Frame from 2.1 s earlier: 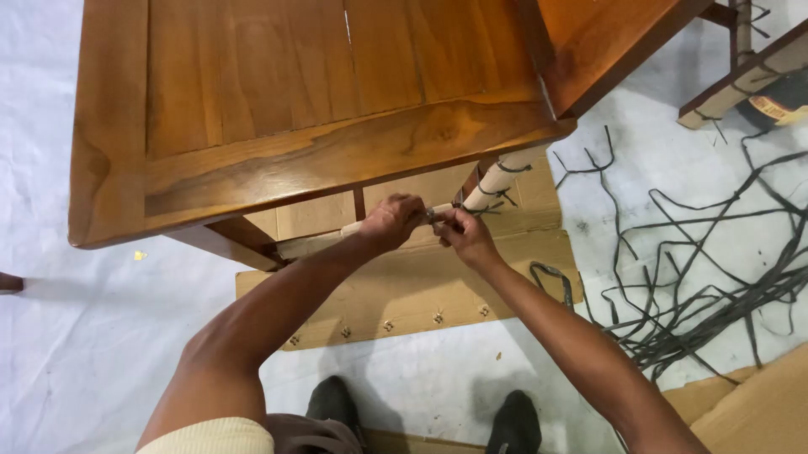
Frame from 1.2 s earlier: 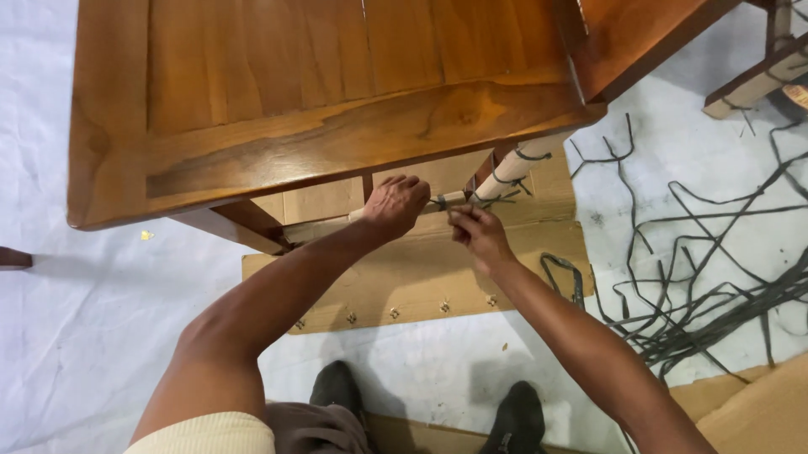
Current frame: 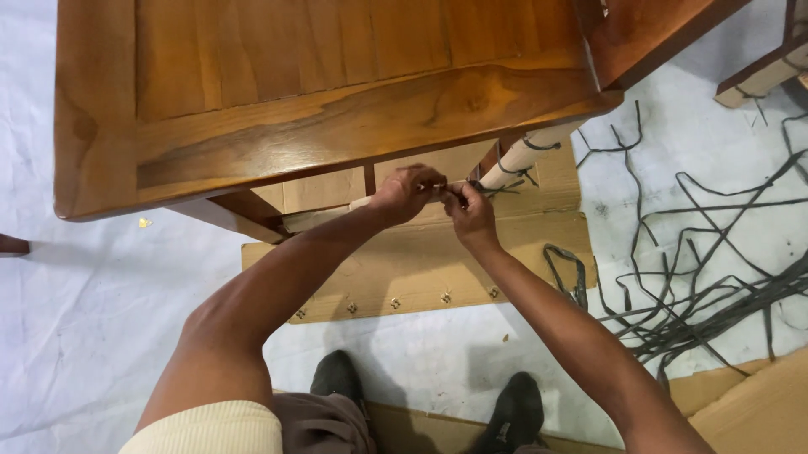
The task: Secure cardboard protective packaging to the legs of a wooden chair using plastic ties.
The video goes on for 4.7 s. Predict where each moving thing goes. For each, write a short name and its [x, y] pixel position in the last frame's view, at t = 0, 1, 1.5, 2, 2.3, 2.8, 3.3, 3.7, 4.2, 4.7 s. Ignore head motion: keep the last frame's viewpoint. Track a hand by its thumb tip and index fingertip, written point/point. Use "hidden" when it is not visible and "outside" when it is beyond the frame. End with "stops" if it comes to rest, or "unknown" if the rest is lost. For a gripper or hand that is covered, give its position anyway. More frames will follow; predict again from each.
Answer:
right hand: [447, 194]/[444, 193] [444, 193]/[449, 189] [443, 194]/[444, 193] [440, 195]/[442, 191] [442, 197]/[443, 193] [445, 196]/[443, 190] [440, 200]/[441, 194] [439, 200]/[440, 195] [439, 206]/[441, 203] [442, 209]/[444, 209]

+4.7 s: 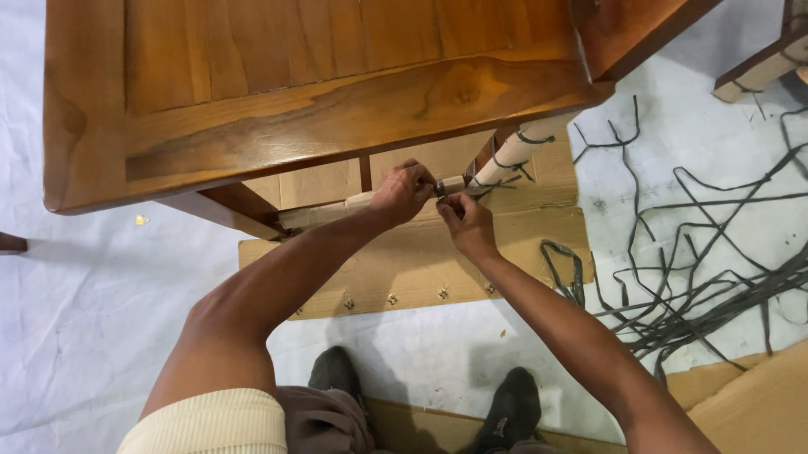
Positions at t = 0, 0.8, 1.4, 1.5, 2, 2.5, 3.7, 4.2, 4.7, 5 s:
short black plastic tie: [439, 189] [457, 182] stops
short black plastic tie: [624, 144] [624, 144] [624, 144] [624, 144] [624, 144] [624, 144] [623, 90] [577, 164] [536, 233] [548, 213]
wavy black plastic tie: [638, 189] [638, 189] [638, 189] [638, 189] [638, 189] [638, 189] [636, 133] [602, 197] [549, 267] [515, 267]
long black plastic tie: hidden [648, 57] [648, 57] [648, 57] [648, 57] [648, 57] [638, 74] [604, 135] [571, 199] [561, 203]
left hand: [429, 189]/[430, 184] [466, 233]/[482, 214] [473, 263]/[490, 250] [480, 260]/[497, 247] [538, 222]/[539, 187] [555, 218]/[557, 184] [558, 213]/[557, 182] [524, 234]/[518, 214] [444, 271]/[446, 261] [455, 248]/[469, 231]
right hand: [440, 208]/[441, 207] [487, 237]/[488, 233] [553, 247]/[556, 246] [561, 254]/[561, 250] [598, 193]/[617, 184] [598, 156]/[611, 147] [603, 112]/[614, 102] [570, 186]/[560, 184] [545, 248]/[528, 237] [556, 213]/[541, 208]

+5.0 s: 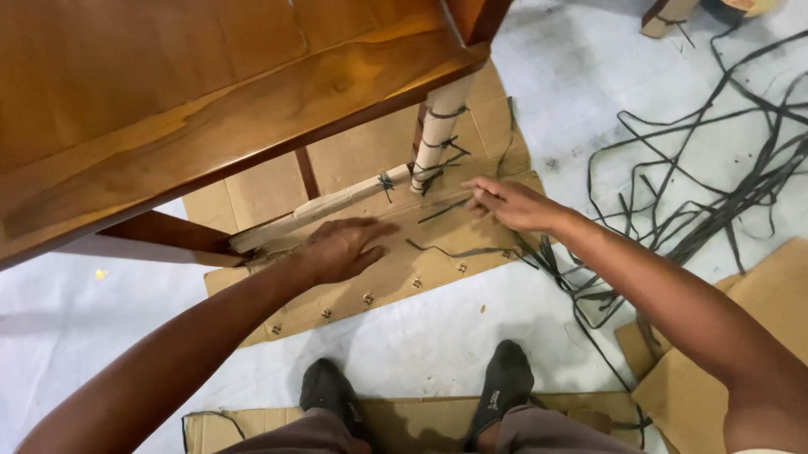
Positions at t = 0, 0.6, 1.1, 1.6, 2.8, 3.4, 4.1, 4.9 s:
short black plastic tie: [470, 192] [403, 236] [380, 237] [414, 256] [368, 220] [355, 213] [342, 203] [346, 189]
left hand: [381, 251]/[395, 229] [372, 248]/[373, 249] [373, 240]/[371, 244] [332, 198]/[330, 189] [342, 183]/[339, 185] [334, 189]/[332, 191] [339, 186]/[338, 182] [347, 196]/[344, 193]
right hand: [478, 190]/[466, 186] [415, 232]/[405, 223] [386, 247]/[384, 242] [399, 252]/[397, 248] [353, 208]/[361, 204] [364, 227]/[357, 213] [345, 231]/[338, 226] [343, 191]/[337, 189]

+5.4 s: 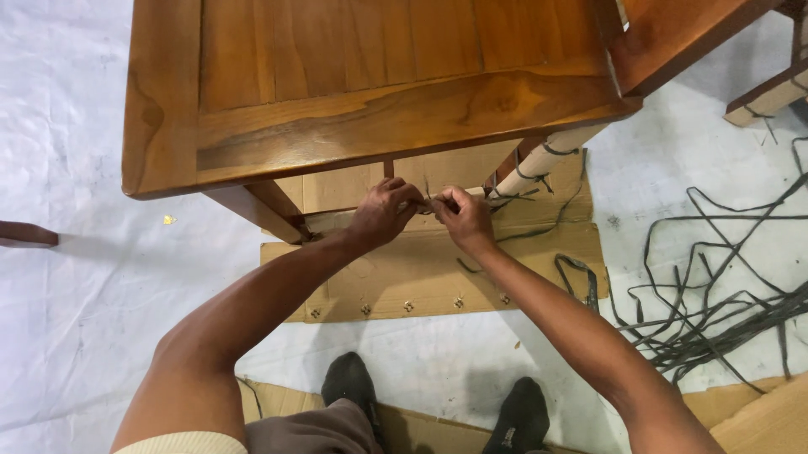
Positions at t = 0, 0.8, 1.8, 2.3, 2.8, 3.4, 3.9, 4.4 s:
left hand: [419, 207]/[423, 204] [409, 196]/[411, 186] [408, 205]/[409, 202] [397, 189]/[397, 189] [400, 189]/[399, 192] [414, 193]/[415, 196] [408, 210]/[416, 189] [411, 207]/[416, 178]
right hand: [433, 203]/[437, 205] [425, 206]/[425, 211] [427, 206]/[429, 209] [429, 229]/[424, 222] [432, 223]/[427, 217] [416, 210]/[417, 204] [420, 208]/[418, 210] [424, 203]/[429, 197]

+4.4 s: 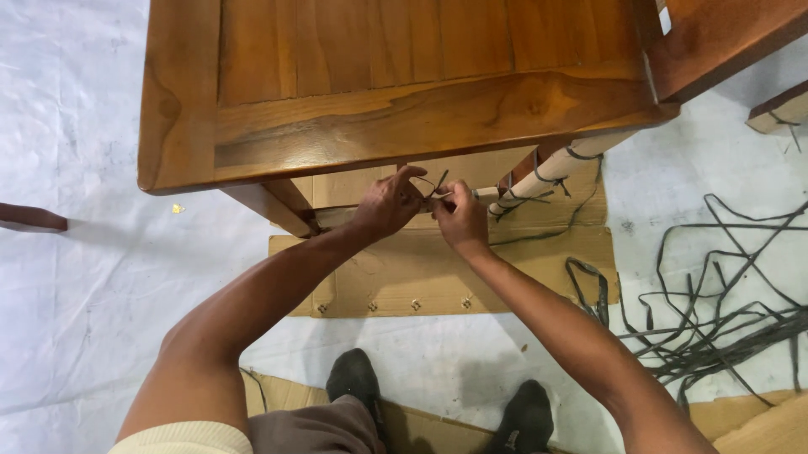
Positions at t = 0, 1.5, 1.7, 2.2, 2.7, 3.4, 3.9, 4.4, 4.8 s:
wavy black plastic tie: [480, 269] [480, 269] [480, 269] [480, 269] [480, 269] [480, 269] [480, 269] [480, 269] [515, 263]
left hand: [419, 204]/[425, 175] [422, 194]/[429, 181] [423, 200]/[423, 197] [426, 200]/[421, 205] [422, 197]/[421, 194] [424, 198]/[430, 185] [461, 243]/[477, 227] [454, 276]/[476, 269] [464, 263]/[487, 239]
right hand: [433, 200]/[438, 194] [434, 206]/[429, 202] [436, 205]/[429, 200] [435, 205]/[430, 200] [438, 218]/[441, 219] [464, 245]/[466, 242] [560, 263]/[560, 264] [529, 301]/[515, 294] [519, 272]/[509, 268]

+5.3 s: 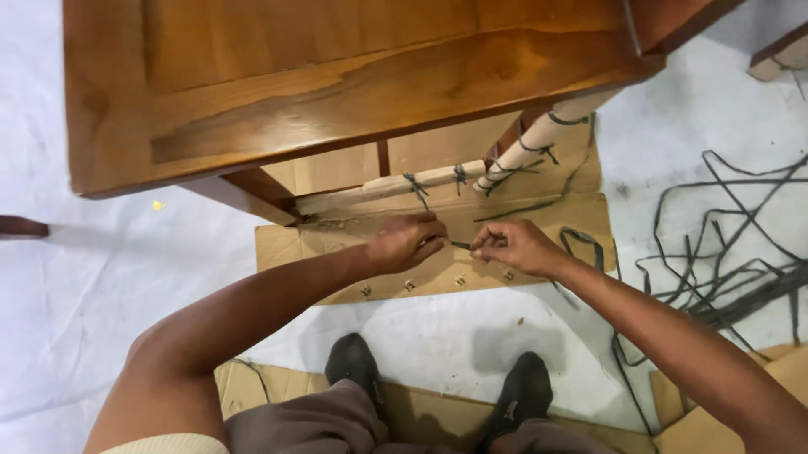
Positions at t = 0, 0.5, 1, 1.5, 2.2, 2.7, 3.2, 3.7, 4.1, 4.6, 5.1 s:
wooden chair: [360, 61] [360, 61] [347, 52] [316, 33] [293, 50] stops
flat cardboard sheet: [439, 214] [439, 214] [426, 222] [428, 186] [382, 210] stops
folded cardboard strip: [424, 180] [424, 180] [416, 179] [437, 139] [425, 147] stops
wavy black plastic tie: [467, 246] [556, 171] [547, 151] [578, 74] [428, 207] [389, 177] [382, 178] [382, 189] [374, 182] [374, 172] [378, 169]
left hand: [443, 242]/[441, 239] [362, 208]/[359, 170] [357, 204]/[345, 191] [391, 173]/[376, 168] [377, 175]/[370, 171] [374, 166]/[361, 162] [377, 160]/[376, 160] [375, 158]/[377, 156] [373, 166]/[379, 159] [383, 181]/[382, 174] [373, 175]/[374, 163]
right hand: [477, 257]/[475, 250] [520, 173]/[547, 165] [510, 140]/[539, 146] [555, 71]/[572, 72] [434, 211]/[433, 192] [392, 184]/[396, 171] [390, 188]/[391, 170] [398, 199]/[398, 193] [395, 192]/[387, 183] [378, 177]/[372, 173] [382, 171]/[386, 172]

